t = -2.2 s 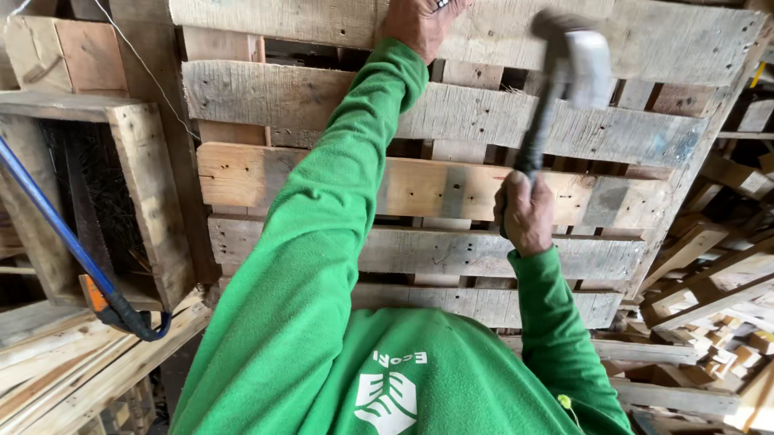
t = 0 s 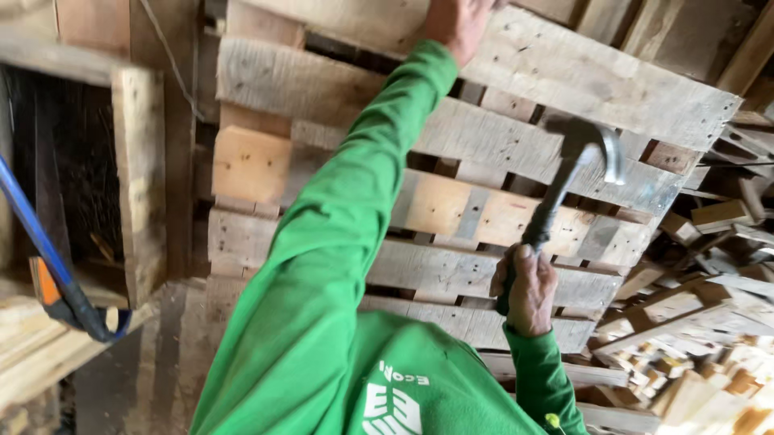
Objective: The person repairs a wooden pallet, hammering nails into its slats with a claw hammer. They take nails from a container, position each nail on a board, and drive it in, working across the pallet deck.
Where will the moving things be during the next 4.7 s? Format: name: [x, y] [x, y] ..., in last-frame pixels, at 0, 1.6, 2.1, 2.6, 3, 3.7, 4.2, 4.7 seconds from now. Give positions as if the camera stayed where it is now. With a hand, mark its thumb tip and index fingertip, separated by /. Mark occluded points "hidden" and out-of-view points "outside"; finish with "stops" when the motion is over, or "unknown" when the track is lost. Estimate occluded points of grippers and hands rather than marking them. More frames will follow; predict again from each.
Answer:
claw hammer with black grip: [553, 202] [490, 180] [566, 152] [551, 135] [554, 141] [557, 151] [546, 120] [540, 174]
bunch of nails: hidden hidden [422, 25] [408, 70] [412, 74] [472, 64] [443, 26] [514, 28]
left hand: [477, 6]/[468, 5] outside [434, 22]/[434, 13] [428, 58]/[425, 54] [436, 67]/[431, 71] [472, 27]/[476, 41] [457, 16]/[461, 16] [533, 32]/[535, 19]
right hand: [527, 246]/[511, 258] [481, 227]/[481, 234] [546, 211]/[535, 214] [581, 170]/[561, 188] outside/[761, 196] [540, 197]/[527, 215] [540, 165]/[534, 177] [522, 208]/[511, 220]

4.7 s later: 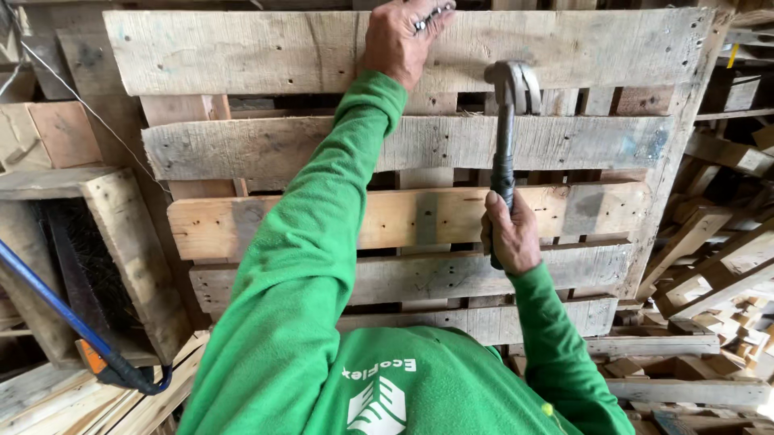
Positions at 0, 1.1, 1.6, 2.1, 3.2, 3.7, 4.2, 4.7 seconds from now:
claw hammer with black grip: [503, 155] [717, 96] [661, 60] [505, 102] [494, 201] [437, 202] [375, 236] [373, 240]
bunch of nails: [428, 18] hidden outside hidden [363, 126] [274, 252] [190, 277] hidden
right hand: [491, 196]/[488, 209] [653, 163]/[608, 176] [614, 145]/[595, 164] [514, 165]/[508, 194] [494, 248]/[484, 271] [439, 237]/[442, 262] [379, 272]/[392, 278] [378, 275]/[391, 282]

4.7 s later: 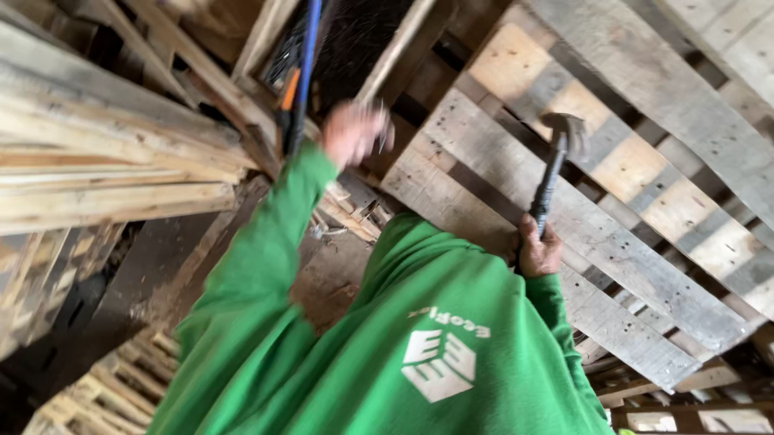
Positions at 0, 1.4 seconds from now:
claw hammer with black grip: [547, 187] [576, 194]
left hand: [376, 123]/[375, 131] [404, 289]/[407, 283]
right hand: [528, 217]/[523, 232] [557, 248]/[580, 240]

